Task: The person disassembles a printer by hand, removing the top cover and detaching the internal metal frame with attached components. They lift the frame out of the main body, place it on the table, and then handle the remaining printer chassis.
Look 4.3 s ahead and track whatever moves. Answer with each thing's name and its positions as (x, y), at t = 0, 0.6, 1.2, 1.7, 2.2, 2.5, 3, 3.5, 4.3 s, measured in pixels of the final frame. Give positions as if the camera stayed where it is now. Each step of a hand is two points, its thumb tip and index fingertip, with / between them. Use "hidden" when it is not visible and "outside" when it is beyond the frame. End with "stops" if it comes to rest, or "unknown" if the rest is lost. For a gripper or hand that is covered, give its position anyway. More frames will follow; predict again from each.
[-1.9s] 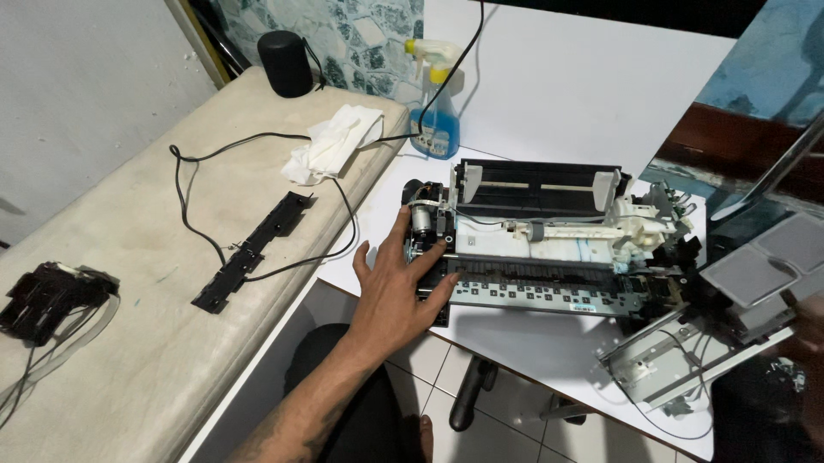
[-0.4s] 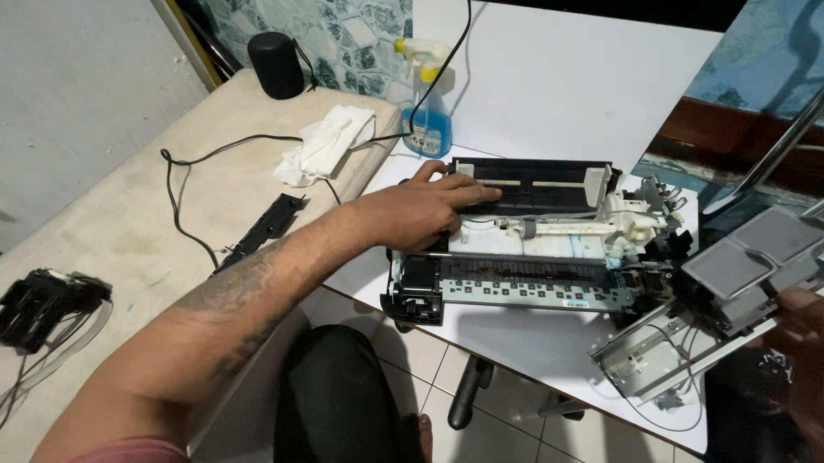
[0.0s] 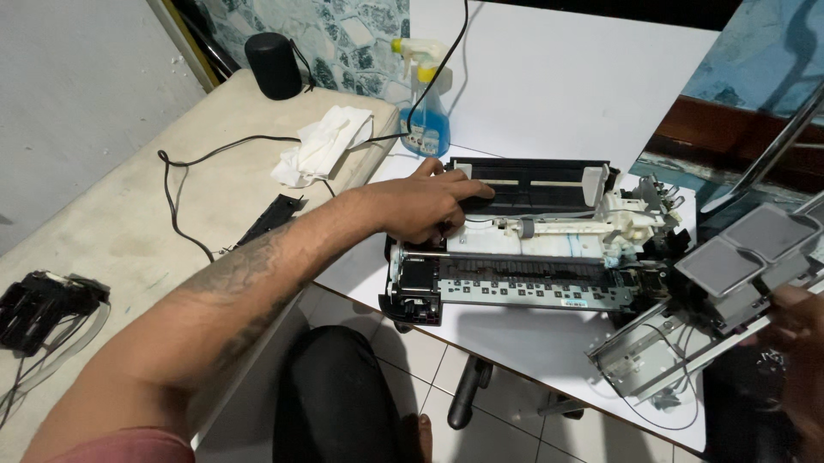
metal printer frame with gray ink carriage: hidden (735, 290) (798, 304) outside outside outside outside outside (573, 261)
left hand: (435, 238)/(440, 237) (434, 235)/(438, 241) (432, 239)/(430, 243) (653, 316)/(658, 299) (777, 334)/(787, 338) (777, 335)/(790, 343) (804, 317)/(803, 308) (708, 246)/(688, 217) (564, 386)/(520, 244)

